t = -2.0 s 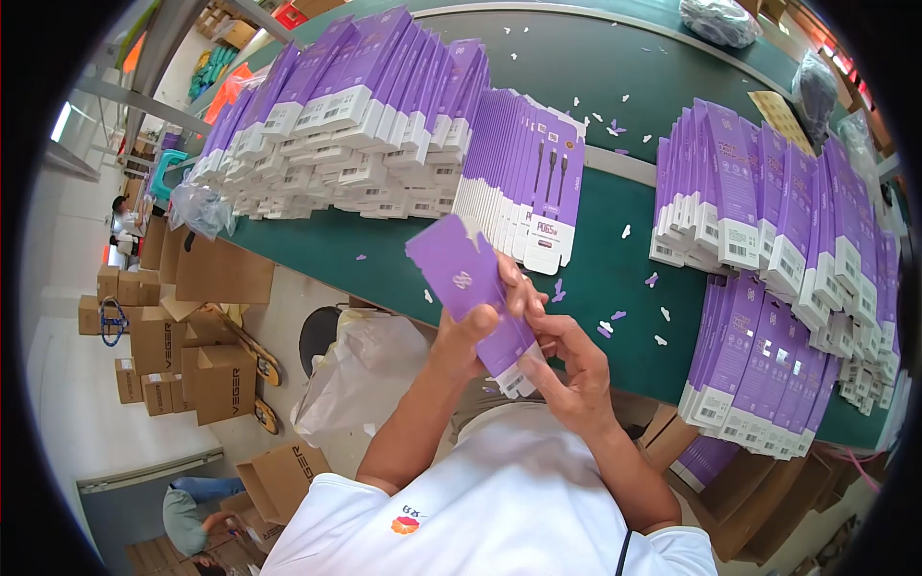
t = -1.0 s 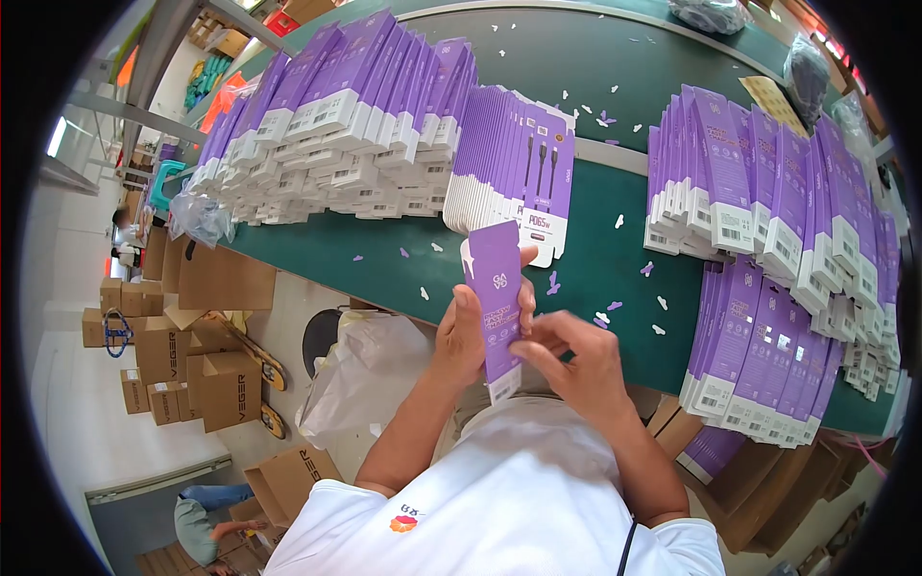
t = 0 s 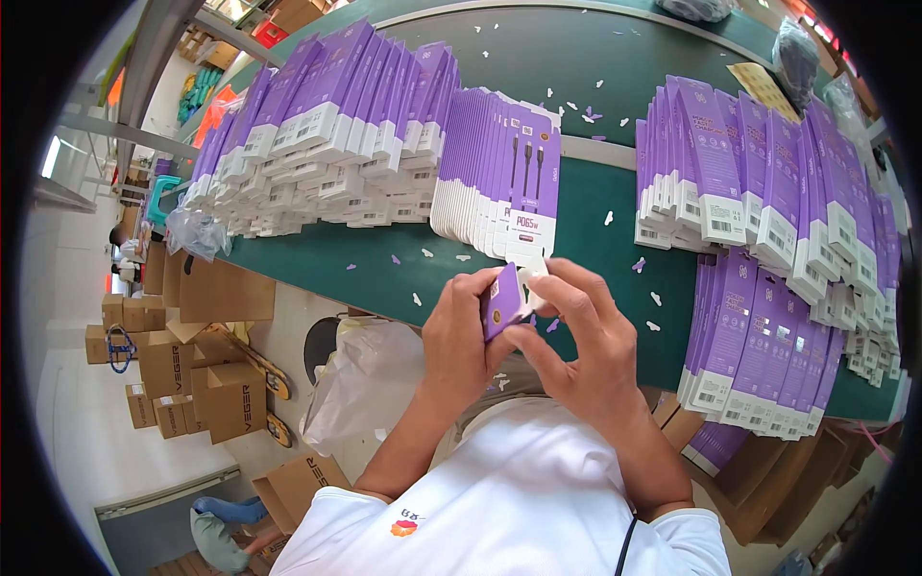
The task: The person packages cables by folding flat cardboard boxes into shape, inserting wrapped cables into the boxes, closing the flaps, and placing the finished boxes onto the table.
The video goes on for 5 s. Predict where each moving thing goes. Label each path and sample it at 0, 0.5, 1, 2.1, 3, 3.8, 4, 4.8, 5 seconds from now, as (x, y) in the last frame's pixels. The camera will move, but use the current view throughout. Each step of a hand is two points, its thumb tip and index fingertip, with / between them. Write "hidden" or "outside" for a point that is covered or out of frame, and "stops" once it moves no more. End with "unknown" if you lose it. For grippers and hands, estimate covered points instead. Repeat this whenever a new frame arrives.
purple and white cable box: (507, 305) (521, 347) (518, 358) (526, 378) (502, 382) (535, 351) (529, 349) (519, 359) (518, 360)
left hand: (536, 323)/(494, 273) (513, 365)/(509, 285) (507, 347)/(513, 311) (509, 386)/(520, 358) (492, 367)/(505, 343) (520, 363)/(525, 336) (512, 361)/(510, 333) (507, 361)/(504, 332) (500, 349)/(498, 320)
right hand: (510, 334)/(538, 282) (542, 349)/(546, 329) (541, 338)/(555, 320) (550, 359)/(544, 349) (539, 353)/(525, 342) (542, 329)/(540, 324) (534, 344)/(541, 326) (524, 338)/(536, 325) (521, 335)/(531, 326)

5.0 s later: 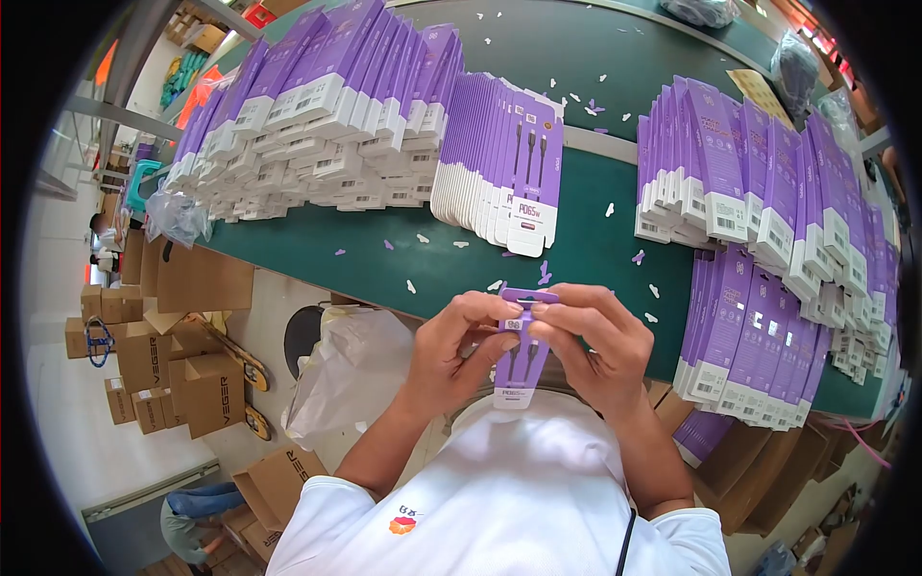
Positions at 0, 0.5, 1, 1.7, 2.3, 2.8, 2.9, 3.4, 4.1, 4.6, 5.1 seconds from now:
purple and white cable box: (521, 350) (566, 212) (509, 40) stops
purple and white cable box: (530, 171) (530, 171) (530, 171) (505, 282) (496, 301) (506, 311) (510, 313) (512, 316) (528, 305) (526, 333) (535, 358)
left hand: (508, 338)/(507, 308) (426, 254)/(400, 201) (448, 262)/(418, 228) (466, 319)/(476, 219) (500, 289)/(517, 264) (484, 271)/(535, 264) (495, 282)/(538, 265) (519, 318)/(531, 268) (564, 345)/(522, 263) (513, 351)/(538, 308) (513, 390)/(540, 357)
right hand: (533, 324)/(544, 315) (558, 261)/(566, 229) (522, 111)/(559, 80) (577, 338)/(565, 275) (506, 346)/(523, 329) (524, 335)/(541, 313) (548, 317)/(555, 291) (553, 299)/(548, 264) (542, 332)/(541, 303) (564, 327)/(571, 302) (587, 344)/(572, 314)

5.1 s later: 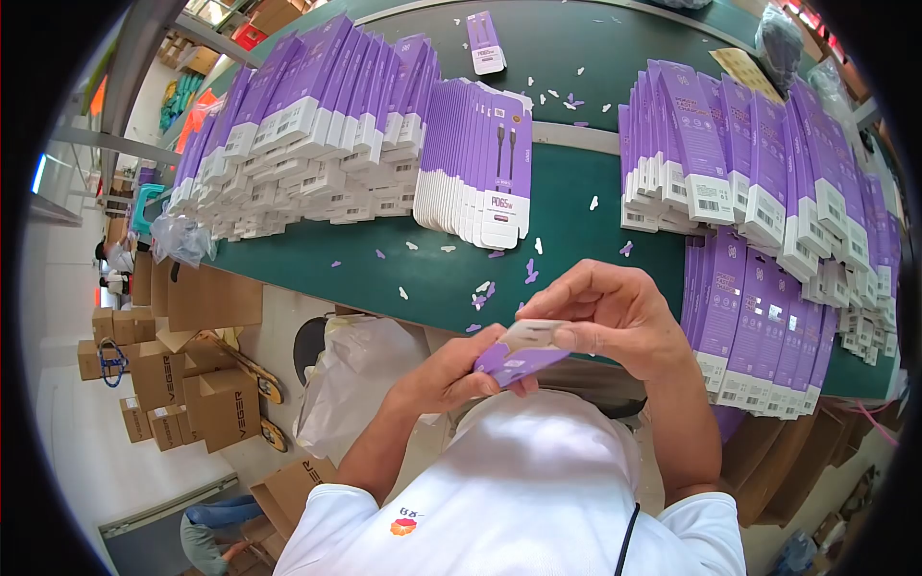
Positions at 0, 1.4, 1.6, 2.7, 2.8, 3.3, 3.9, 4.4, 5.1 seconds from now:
purple and white cable box: (519, 356) (517, 390) (499, 372) (484, 366) (488, 369) (511, 376) (510, 397) (493, 375) (506, 381)
left hand: (494, 388)/(525, 355) (508, 410)/(517, 396) (499, 372)/(505, 350) (489, 353)/(479, 305) (492, 360)/(486, 316) (505, 392)/(509, 352) (498, 415)/(495, 397) (498, 413)/(477, 360) (517, 397)/(498, 338)
right hand: (559, 339)/(544, 310) (542, 375)/(553, 368) (537, 340)/(538, 326) (538, 353)/(526, 337) (540, 356)/(525, 339) (557, 383)/(522, 364) (572, 420)/(524, 393) (542, 413)/(520, 380) (532, 369)/(529, 346)

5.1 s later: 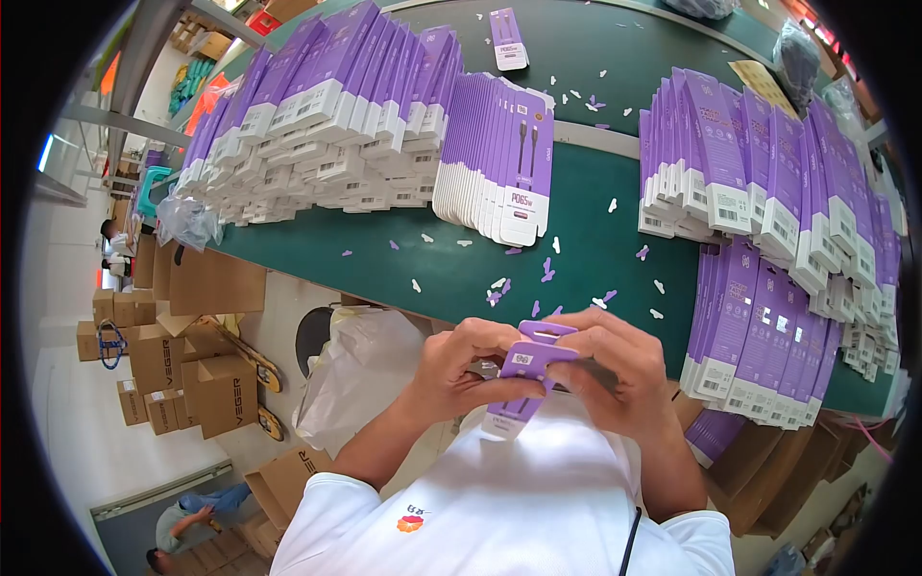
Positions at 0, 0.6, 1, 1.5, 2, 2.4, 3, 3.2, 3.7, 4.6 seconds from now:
purple and white cable box: (523, 379) (542, 346) (531, 350) (530, 359) (515, 338) (505, 281) (545, 37) stops
purple and white cable box: (523, 164) (523, 164) (523, 164) (523, 164) (523, 164) (523, 164) (523, 164) (521, 166) (479, 236) (492, 300)
left hand: (533, 396)/(519, 335) (540, 372)/(537, 334) (546, 378)/(532, 326) (546, 379)/(524, 328) (516, 316)/(485, 258) (445, 250)/(417, 222) (445, 246)/(425, 225) (439, 245)/(423, 226) (420, 280)/(447, 219) (469, 268)/(495, 264)
right hand: (552, 367)/(551, 344) (552, 340)/(564, 325) (544, 339)/(560, 327) (541, 345)/(556, 330) (525, 333)/(548, 267) (538, 314)/(542, 270) (550, 69)/(575, 61) (489, 256)/(514, 164) (538, 317)/(532, 276) (509, 344)/(524, 350)

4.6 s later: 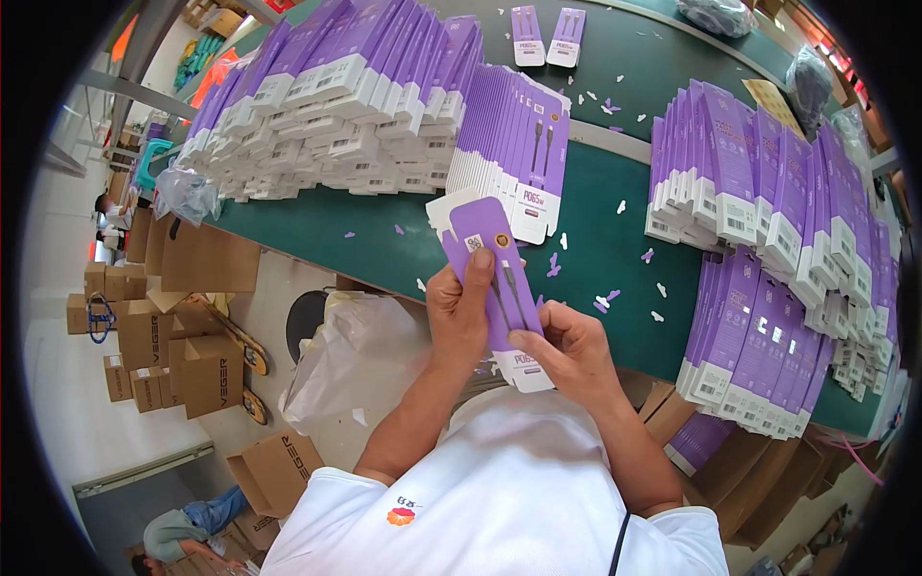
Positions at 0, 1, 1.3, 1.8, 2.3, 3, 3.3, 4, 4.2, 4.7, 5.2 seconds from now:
purple and white cable box: (498, 291) (511, 304) (515, 269) (491, 322) (507, 331) (496, 330) (503, 303) (521, 355) (521, 327) (535, 352) (535, 359)
left hand: (481, 256)/(505, 254) (482, 288)/(529, 246) (535, 306)/(476, 218) (483, 334)/(472, 224) (504, 348)/(489, 232) (495, 352)/(490, 240) (519, 335)/(509, 261) (503, 364)/(523, 308) (509, 329)/(507, 286) (517, 362)/(524, 336) (514, 369)/(523, 337)
right hand: (514, 336)/(528, 343) (527, 324)/(528, 328) (543, 317)/(551, 313) (535, 321)/(538, 280) (529, 299)/(522, 264) (511, 338)/(511, 282) (519, 334)/(539, 276) (550, 350)/(545, 322) (549, 308)/(560, 282) (564, 319)/(558, 296) (571, 338)/(557, 321)

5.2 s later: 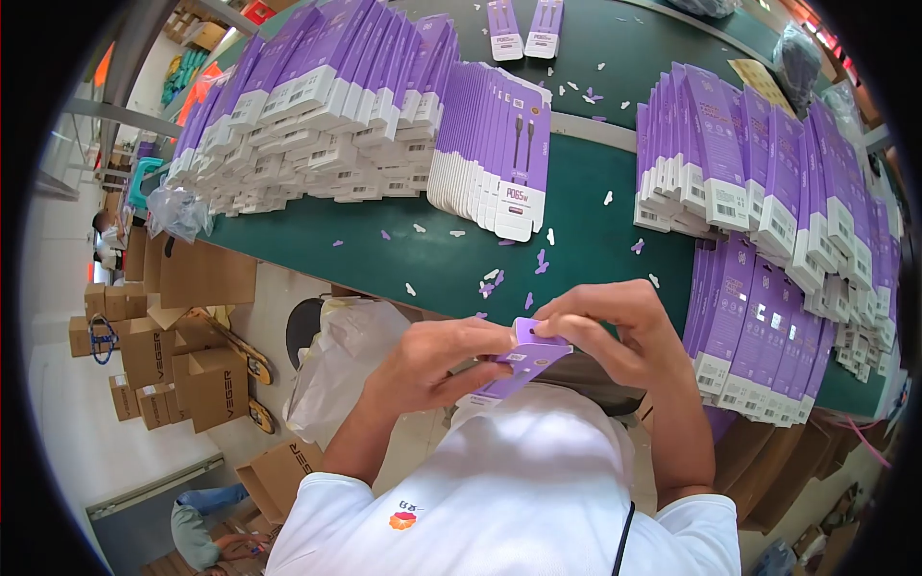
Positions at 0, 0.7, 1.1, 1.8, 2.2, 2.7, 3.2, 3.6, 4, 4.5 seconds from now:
purple and white cable box: (521, 361) (501, 380) (503, 355) (530, 319) (515, 327) (530, 334) (513, 315) (565, 129) (539, 26) (539, 26)
purple and white cable box: (520, 160) (520, 160) (520, 160) (520, 160) (520, 160) (520, 160) (520, 160) (520, 160) (520, 160) (548, 173)
left hand: (503, 371)/(508, 340) (487, 360)/(496, 327) (493, 349)/(499, 316) (519, 350)/(524, 319) (514, 352)/(502, 312) (520, 356)/(519, 322) (491, 293)/(475, 259) (440, 245)/(409, 211) (447, 239)/(422, 212) (442, 255)/(428, 230)
right hand: (558, 338)/(542, 322) (554, 354)/(531, 345) (556, 337)/(545, 327) (542, 310)/(538, 301) (534, 324)/(546, 312) (530, 325)/(551, 304) (519, 298)/(542, 241) (567, 156)/(574, 136) (547, 62)/(579, 50) (557, 254)/(567, 214)

